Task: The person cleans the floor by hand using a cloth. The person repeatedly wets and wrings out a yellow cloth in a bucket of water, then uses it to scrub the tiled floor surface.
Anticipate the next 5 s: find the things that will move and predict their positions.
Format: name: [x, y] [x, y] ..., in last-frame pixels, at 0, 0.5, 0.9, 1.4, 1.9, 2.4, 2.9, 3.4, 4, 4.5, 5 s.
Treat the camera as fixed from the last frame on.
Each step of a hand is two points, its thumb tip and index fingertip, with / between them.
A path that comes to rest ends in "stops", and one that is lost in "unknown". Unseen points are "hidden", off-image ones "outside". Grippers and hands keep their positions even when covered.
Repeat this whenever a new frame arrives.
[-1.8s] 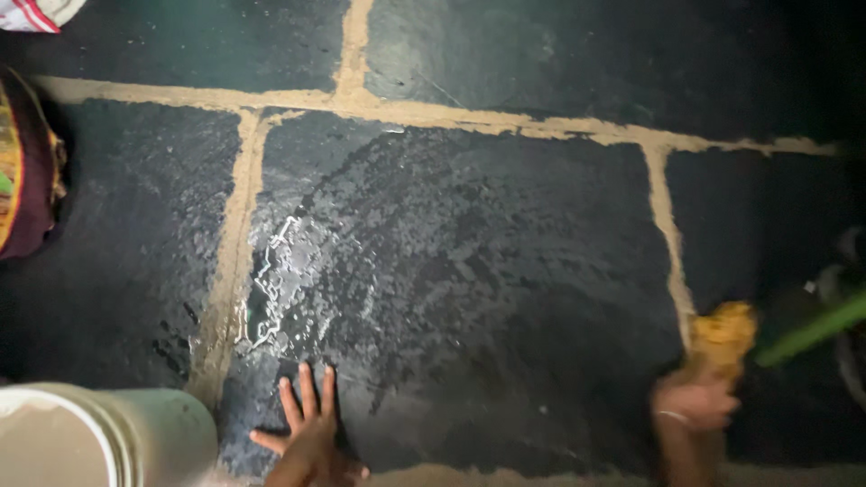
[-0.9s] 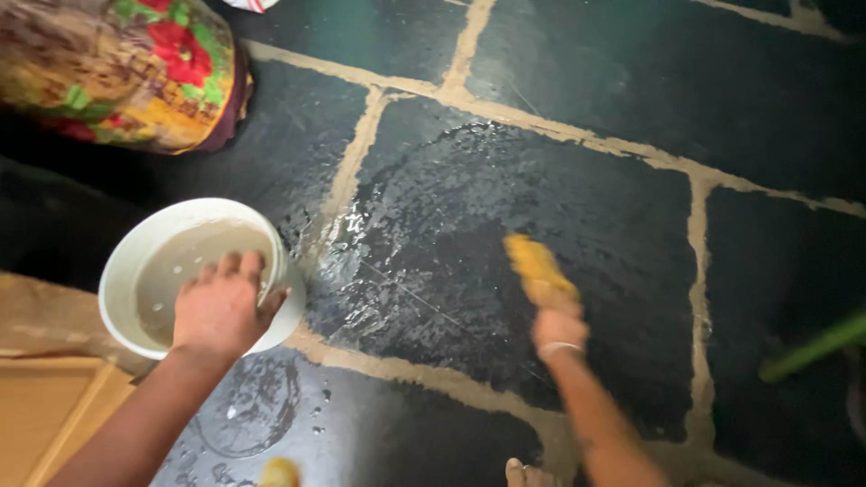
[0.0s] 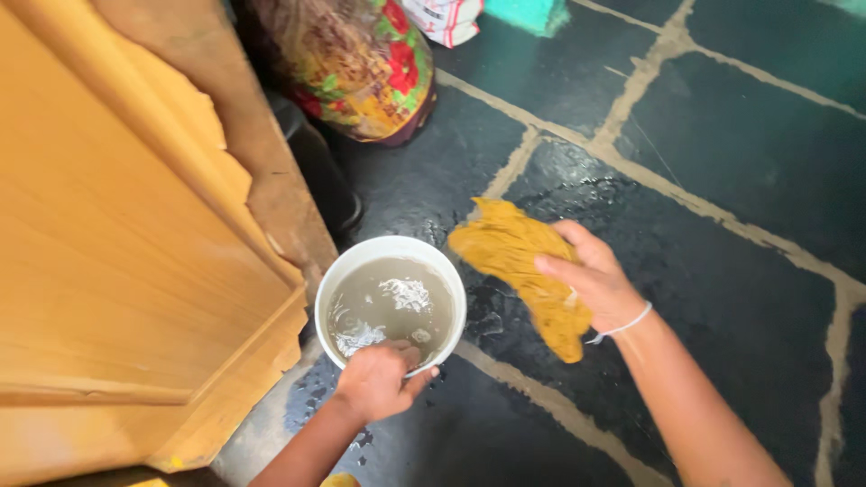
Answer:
yellow cloth: [525, 264] [377, 315] [464, 313] [405, 336] [414, 325] [422, 317] [407, 313] [382, 307] [396, 325] [402, 334] [410, 188]
white plastic bucket: [390, 307] [396, 313] [395, 315] [384, 324] [362, 327] stops
left hand: [433, 373]/[414, 367] [434, 381]/[415, 377] [423, 382]/[394, 388] [425, 367]/[405, 382] [401, 359]/[405, 330] [393, 321]/[400, 306] [386, 308]/[382, 306] [369, 288]/[379, 294] [357, 290]/[376, 292] [369, 288]/[381, 286] [428, 331]/[427, 310]
right hand: [540, 264]/[536, 245] [393, 294]/[392, 284] [407, 322]/[402, 314] [404, 283]/[403, 283] [448, 367]/[438, 345] [431, 305]/[425, 293] [420, 347]/[424, 344] [402, 251]/[396, 249] [404, 323]/[392, 314] [420, 332]/[413, 332] [444, 128]/[424, 115]

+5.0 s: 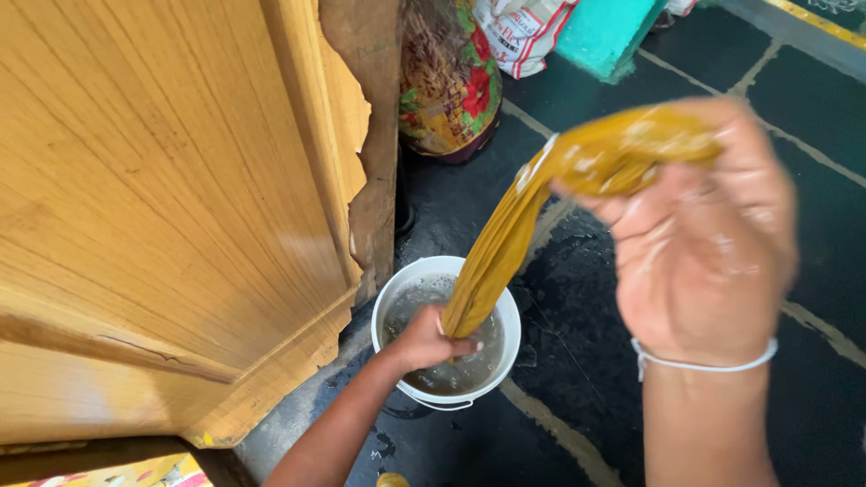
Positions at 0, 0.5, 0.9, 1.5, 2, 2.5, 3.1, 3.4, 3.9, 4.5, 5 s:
yellow cloth: [521, 210] [466, 322] [492, 256] [471, 278] [459, 290] [424, 290] [485, 301] [473, 297] [467, 303] [444, 321] [460, 331]
left hand: [482, 349]/[480, 328] [458, 324]/[467, 282] [479, 277]/[500, 233] [428, 368]/[454, 342] [460, 312]/[461, 267] [415, 267]/[380, 225] [433, 314]/[442, 297] [441, 294]/[459, 297] [425, 307]/[483, 318] [465, 316]/[467, 320] [459, 337]/[482, 341]
right hand: [666, 172]/[642, 156] [507, 327]/[489, 310] [521, 309]/[504, 293] [506, 322]/[497, 307] [443, 357]/[445, 277] [447, 360]/[445, 331] [494, 308]/[486, 266] [476, 279]/[467, 246] [470, 243]/[475, 216] [478, 352]/[479, 330] [479, 280]/[457, 281]

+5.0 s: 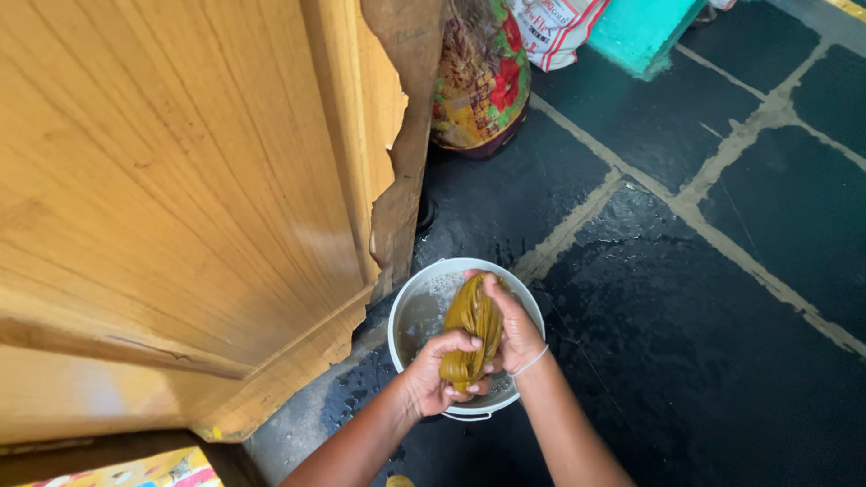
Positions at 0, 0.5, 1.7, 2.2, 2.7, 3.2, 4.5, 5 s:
yellow cloth: [471, 329] [481, 339] [489, 349] [478, 364] [487, 331] [506, 359] [507, 257] [680, 327]
left hand: [470, 336]/[493, 341] [504, 358]/[500, 353] [508, 378]/[514, 368] [498, 356]/[494, 354] [514, 354]/[506, 350] [504, 380]/[527, 379] [518, 299]/[498, 272] [673, 364]/[652, 326]
right hand: [493, 278]/[469, 278] [457, 303]/[472, 303] [470, 299]/[462, 289] [441, 292]/[446, 298] [477, 283]/[465, 275] [495, 298]/[471, 277] [557, 290]/[576, 261] [665, 338]/[672, 303]

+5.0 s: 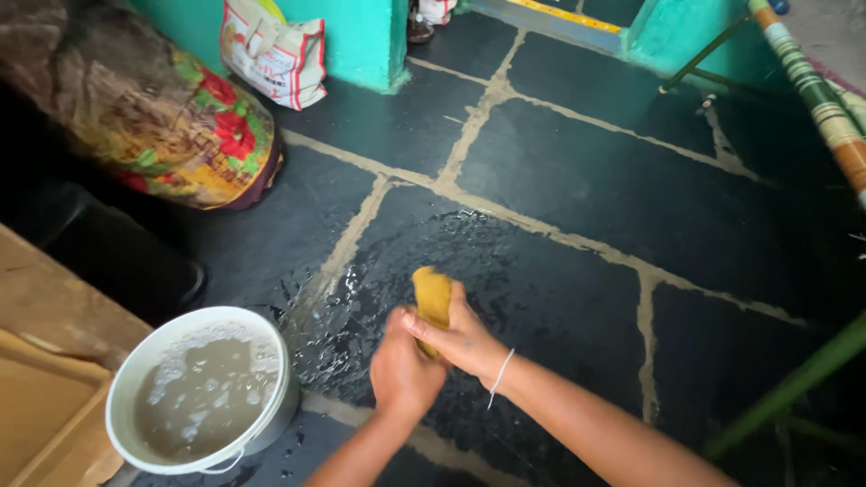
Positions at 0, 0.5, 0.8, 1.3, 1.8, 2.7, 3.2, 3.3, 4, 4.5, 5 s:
yellow cloth: [432, 303] [446, 351] [463, 327] [433, 357] [449, 318] [516, 288] [468, 298] [454, 318] [438, 323] [422, 336] [469, 279]
left hand: [438, 338]/[410, 312] [412, 371]/[418, 343] [374, 330]/[370, 305] [417, 366]/[420, 386] [445, 340]/[451, 323] [313, 341]/[325, 336] [494, 360]/[491, 333] [475, 334]/[480, 325] [423, 297]/[437, 296] [426, 295]/[424, 274] [360, 281]/[358, 270]
right hand: [410, 320]/[427, 284] [462, 356]/[434, 312] [491, 338]/[495, 323] [454, 374]/[452, 359] [459, 350]/[450, 322] [702, 249]/[685, 237] [534, 228]/[530, 219] [500, 278]/[497, 275] [469, 295]/[461, 302] [466, 278]/[459, 294] [576, 232]/[572, 240]

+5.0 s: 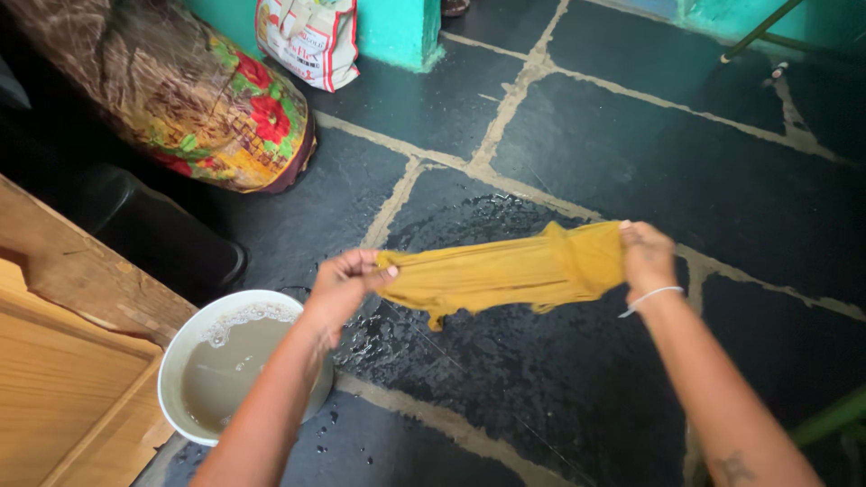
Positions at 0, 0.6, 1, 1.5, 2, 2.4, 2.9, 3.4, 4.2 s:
yellow cloth: [503, 271] [471, 293] [556, 280] [581, 321] [591, 308] [555, 287] [525, 283] [582, 309] [628, 320]
left hand: [390, 270]/[389, 259] [342, 214]/[332, 217] [353, 283]/[353, 277] [423, 434]/[420, 397] [514, 377]/[507, 355] [403, 266]/[406, 261] [367, 214]/[370, 210] [554, 301]/[562, 271] [482, 276]/[474, 256]
right hand: [621, 222]/[615, 230] [616, 275]/[606, 268] [725, 254]/[705, 249] [677, 228]/[663, 201] [686, 238]/[693, 194] [734, 233]/[724, 225] [701, 234]/[701, 224] [653, 253]/[647, 246] [628, 296]/[659, 314]

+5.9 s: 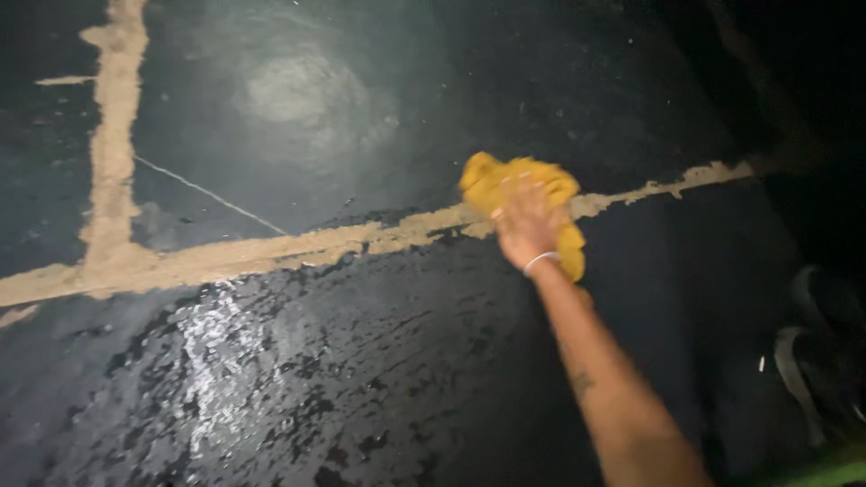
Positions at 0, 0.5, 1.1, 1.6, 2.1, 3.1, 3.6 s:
yellow cloth: [528, 203] [300, 396] [530, 216] [283, 190] [166, 337] [489, 302] [157, 396]
left hand: [247, 465]/[190, 454] [257, 450]/[202, 437] [264, 453]/[204, 437] [279, 442]/[215, 423] [263, 444]/[210, 425] [266, 448]/[213, 429] [283, 446]/[233, 430]
right hand: [497, 214]/[509, 182] [298, 414]/[287, 375] [496, 224]/[524, 198] [251, 221]/[255, 180] [189, 353]/[152, 327] [452, 323]/[474, 291] [166, 386]/[159, 377]

